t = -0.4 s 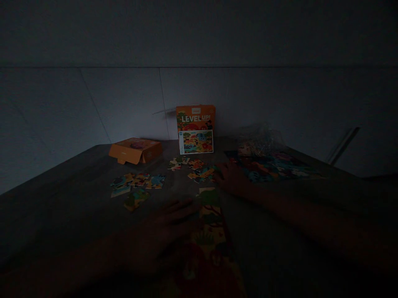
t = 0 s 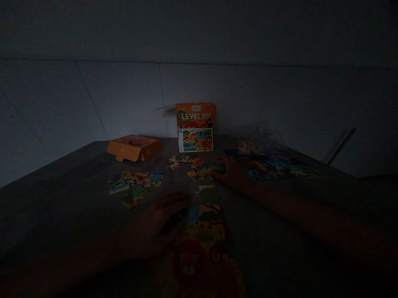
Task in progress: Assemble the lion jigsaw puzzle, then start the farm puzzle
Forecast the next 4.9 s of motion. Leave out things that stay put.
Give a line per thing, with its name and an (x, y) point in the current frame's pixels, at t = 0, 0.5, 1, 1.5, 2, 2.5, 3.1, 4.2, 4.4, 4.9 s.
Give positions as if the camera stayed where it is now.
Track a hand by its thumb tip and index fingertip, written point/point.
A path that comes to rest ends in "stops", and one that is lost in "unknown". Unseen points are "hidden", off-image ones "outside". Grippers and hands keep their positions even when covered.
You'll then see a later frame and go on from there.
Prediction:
green and turquoise puzzle piece: (217, 169) (192, 196) (185, 199) (186, 198) (186, 197) (186, 196) (213, 168) (204, 171) stops
left hand: (182, 223)/(194, 202) (183, 220)/(192, 185) (178, 199)/(184, 186) (177, 201)/(180, 190) (178, 209)/(181, 194) (177, 209)/(182, 197) (179, 217)/(193, 207) stops
right hand: (213, 173)/(216, 160) (195, 219)/(191, 194) (199, 207)/(193, 198) (199, 207)/(195, 199) (200, 206)/(196, 200) (200, 207)/(197, 200) (210, 171)/(213, 167) (202, 192)/(201, 186) (203, 189)/(201, 186) (209, 173)/(203, 167)

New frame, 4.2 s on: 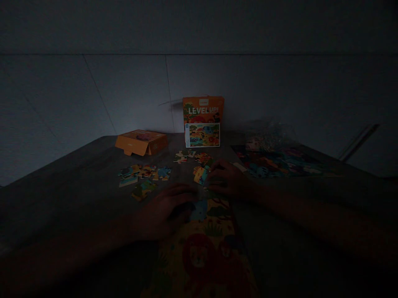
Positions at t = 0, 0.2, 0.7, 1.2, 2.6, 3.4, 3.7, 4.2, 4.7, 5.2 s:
blue and cream elephant puzzle piece: hidden hidden hidden hidden (221, 170) (203, 187) (198, 186) stops
left hand: (188, 210)/(201, 202) (187, 211)/(201, 202) (188, 211)/(201, 202) (188, 211)/(202, 202) (188, 210)/(201, 201) (186, 209)/(202, 190) (185, 193)/(192, 186) (182, 192)/(187, 185) (183, 197)/(189, 187) (183, 193)/(188, 185)
right hand: (210, 187)/(209, 181) (211, 184)/(209, 181) (217, 168)/(210, 162) (228, 173)/(220, 162) (218, 161)/(217, 162) (211, 187)/(198, 173) (208, 188)/(197, 174) (208, 192)/(197, 175) stops

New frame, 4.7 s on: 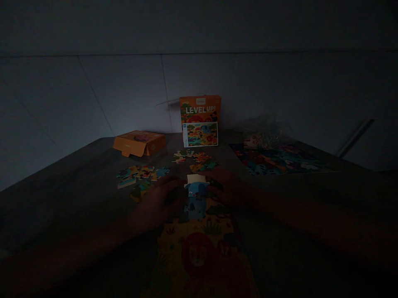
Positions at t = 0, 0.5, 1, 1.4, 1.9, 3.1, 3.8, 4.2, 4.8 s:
blue and cream elephant puzzle piece: (197, 186) (195, 185) (190, 204) (178, 207) (178, 209) (174, 187) (178, 190) stops
left hand: (182, 197)/(187, 187) (181, 193)/(186, 185) (182, 193)/(186, 194) (175, 189)/(183, 191) (184, 208)/(186, 198) (176, 180)/(179, 176) (176, 186)/(184, 180) (172, 192)/(186, 179) (175, 191)/(180, 180)
right hand: (209, 187)/(198, 175) (207, 189)/(198, 175) (205, 201)/(196, 193) (205, 196)/(199, 194) (206, 195)/(199, 196) (214, 179)/(206, 178) (211, 183)/(212, 183) (208, 191)/(203, 189) (208, 200)/(193, 197)

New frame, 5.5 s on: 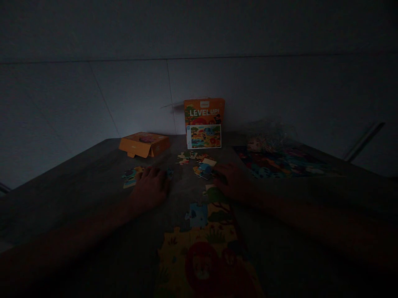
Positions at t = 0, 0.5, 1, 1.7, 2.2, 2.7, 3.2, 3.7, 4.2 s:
blue and yellow elephant puzzle piece: (167, 175) (187, 195) (183, 197) (182, 211) (181, 213) (181, 219) stops
left hand: (168, 180)/(167, 178) (180, 198)/(185, 193) (177, 203)/(181, 192) (182, 206)/(181, 199) (186, 212)/(185, 203) (188, 214)/(186, 208) (179, 231)/(188, 232) (181, 226)/(183, 228) (178, 225)/(166, 222)
right hand: (215, 179)/(211, 171) (215, 180)/(211, 176) (214, 204)/(207, 204) (214, 202)/(207, 202) (213, 201)/(206, 202) (213, 202)/(206, 202) (212, 201)/(206, 201) (213, 201)/(207, 201) (213, 200)/(212, 204)

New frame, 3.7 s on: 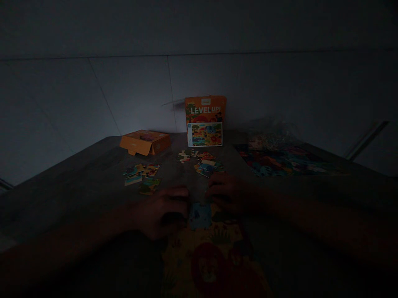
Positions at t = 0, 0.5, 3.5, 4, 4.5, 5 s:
left hand: (183, 224)/(184, 226) (180, 223)/(167, 220) (177, 219)/(162, 215) (176, 220)/(162, 217) (176, 222)/(180, 224) (183, 214)/(200, 210)

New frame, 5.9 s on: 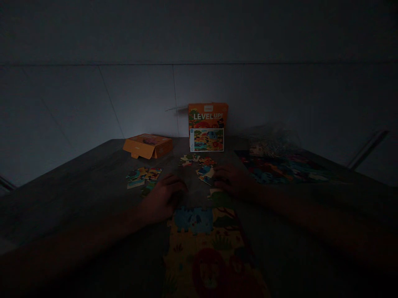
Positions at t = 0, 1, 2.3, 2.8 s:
blue and cream elephant puzzle piece: (207, 175) (202, 201) (193, 221) (189, 202)
left hand: (178, 193)/(188, 195) (180, 195)/(196, 186) (182, 215)/(185, 216) (174, 200)/(176, 199)
right hand: (215, 184)/(212, 179) (218, 209)/(213, 209) (204, 230)/(211, 224) (207, 211)/(200, 205)

